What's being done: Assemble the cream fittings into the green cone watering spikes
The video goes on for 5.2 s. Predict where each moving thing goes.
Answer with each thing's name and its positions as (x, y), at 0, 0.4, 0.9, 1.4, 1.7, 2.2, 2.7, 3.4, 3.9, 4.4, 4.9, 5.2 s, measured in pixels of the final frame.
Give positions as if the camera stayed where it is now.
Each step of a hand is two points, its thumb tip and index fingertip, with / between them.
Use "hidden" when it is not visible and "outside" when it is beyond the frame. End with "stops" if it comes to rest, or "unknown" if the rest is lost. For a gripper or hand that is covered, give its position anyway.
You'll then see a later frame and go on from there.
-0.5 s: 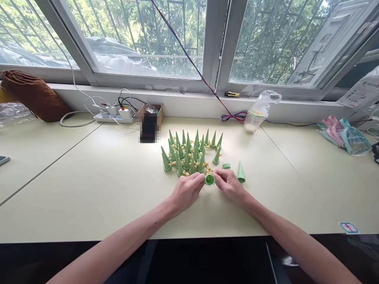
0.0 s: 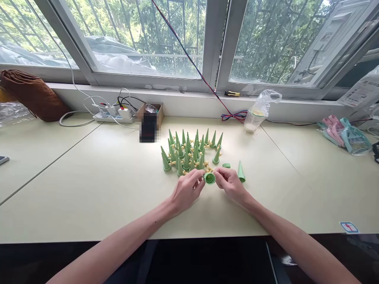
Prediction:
left hand: (204, 179)/(206, 179) (203, 172)/(202, 189) (209, 179)/(205, 187) (209, 185)/(203, 186) (207, 184)/(210, 175) (204, 176)/(204, 171) (211, 181)/(208, 184) (211, 186)/(207, 178) (210, 184)/(209, 175) (206, 182)/(210, 175) (203, 179)/(210, 171) (203, 179)/(212, 171)

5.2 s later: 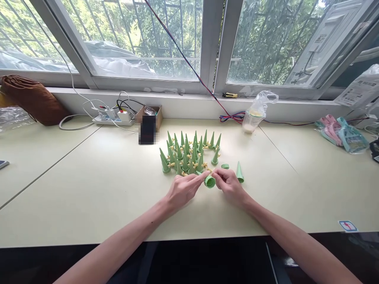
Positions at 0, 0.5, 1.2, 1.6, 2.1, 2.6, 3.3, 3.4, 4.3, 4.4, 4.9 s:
green cone watering spike: (210, 181) (209, 180) (206, 182) (206, 180) (206, 178) (206, 179) (209, 181) (209, 180) (209, 175) (208, 174) (213, 175)
left hand: (202, 180)/(211, 172) (201, 181)/(209, 172) (203, 181)/(202, 171) (207, 187)/(203, 171) (208, 187)/(205, 164) (207, 187)/(213, 172) (215, 191)/(214, 183) (215, 192)/(213, 175) (214, 189)/(206, 161) (212, 187)/(207, 163) (203, 180)/(214, 171)

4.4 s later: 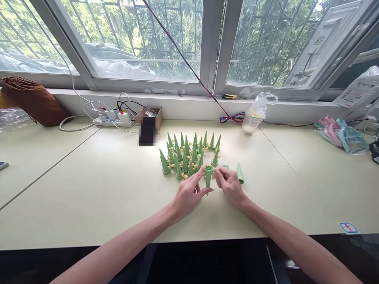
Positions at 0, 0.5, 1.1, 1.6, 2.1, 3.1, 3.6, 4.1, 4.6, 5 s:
green cone watering spike: (208, 175) (213, 176) (211, 179) (204, 185) (203, 185) (208, 179) (210, 176) (209, 174) (211, 179) (211, 179)
cream valve fitting: (213, 174) hidden hidden (209, 181) (207, 182) (212, 176) (214, 173) hidden hidden hidden
left hand: (212, 188)/(207, 164) (203, 181)/(214, 172) (203, 183)/(210, 167) (200, 176)/(202, 165) (203, 179)/(202, 165) (211, 187)/(211, 193) (217, 194)/(206, 167) (209, 186)/(208, 165) (205, 183)/(211, 170) (205, 182)/(212, 171)
right hand: (214, 169)/(218, 181) (213, 171)/(215, 182) (212, 173)/(218, 184) (208, 178)/(217, 189) (207, 179)/(215, 189) (212, 171)/(215, 181) (215, 168)/(218, 178) (213, 168)/(218, 181) (209, 173)/(217, 185) (210, 173)/(216, 185)

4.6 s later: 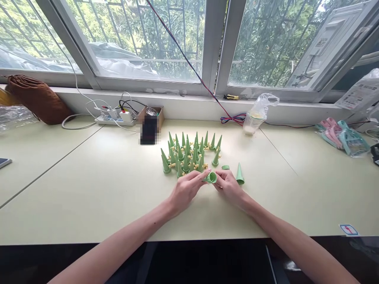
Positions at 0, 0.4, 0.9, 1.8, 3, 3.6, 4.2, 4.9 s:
green cone watering spike: (211, 178) (212, 179) (209, 177) (205, 178) (205, 179) (209, 187) (211, 193) (202, 176)
cream valve fitting: hidden hidden (215, 174) (210, 179) (209, 178) (210, 181) stops
left hand: (205, 182)/(212, 170) (206, 181)/(213, 171) (201, 174)/(200, 190) (211, 187)/(209, 187) (208, 188)/(207, 187) (203, 183)/(210, 179) (200, 184)/(212, 178) (208, 182)/(210, 179)

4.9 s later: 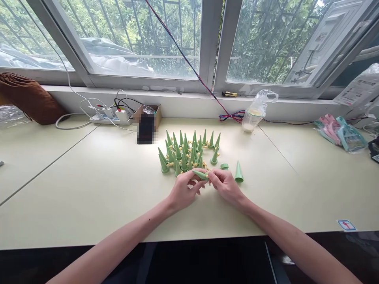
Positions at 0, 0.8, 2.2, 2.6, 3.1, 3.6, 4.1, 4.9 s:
right hand: (209, 173)/(212, 185) (206, 184)/(213, 193) (206, 184)/(209, 196) (205, 183)/(210, 195) (203, 184)/(215, 192) (206, 183)/(204, 183) (206, 185)/(203, 191) (206, 185)/(203, 192)

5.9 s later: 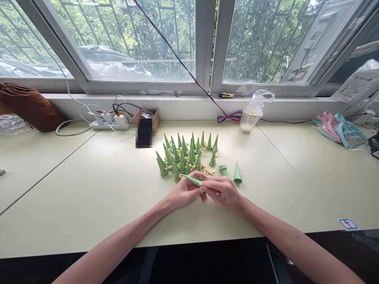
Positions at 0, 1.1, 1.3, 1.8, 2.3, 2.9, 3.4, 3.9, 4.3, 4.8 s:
cream valve fitting: (203, 188) (204, 186) (204, 186) (205, 187) (203, 188) (203, 184) (200, 179) hidden hidden hidden
left hand: (209, 189)/(209, 182) (207, 189)/(210, 184) (208, 190)/(211, 185) (208, 190)/(210, 185) (208, 191)/(210, 186) (206, 187)/(207, 184) (200, 184)/(199, 184) (200, 183)/(199, 175) (199, 181)/(200, 173) (199, 181)/(198, 170)
right hand: (205, 187)/(201, 192) (206, 186)/(203, 193) (206, 186)/(203, 192) (205, 187)/(202, 193) (205, 188)/(204, 197) (204, 184)/(202, 188) (221, 165)/(216, 166) (216, 162)/(215, 165) (219, 164)/(217, 166) (216, 173)/(211, 173)

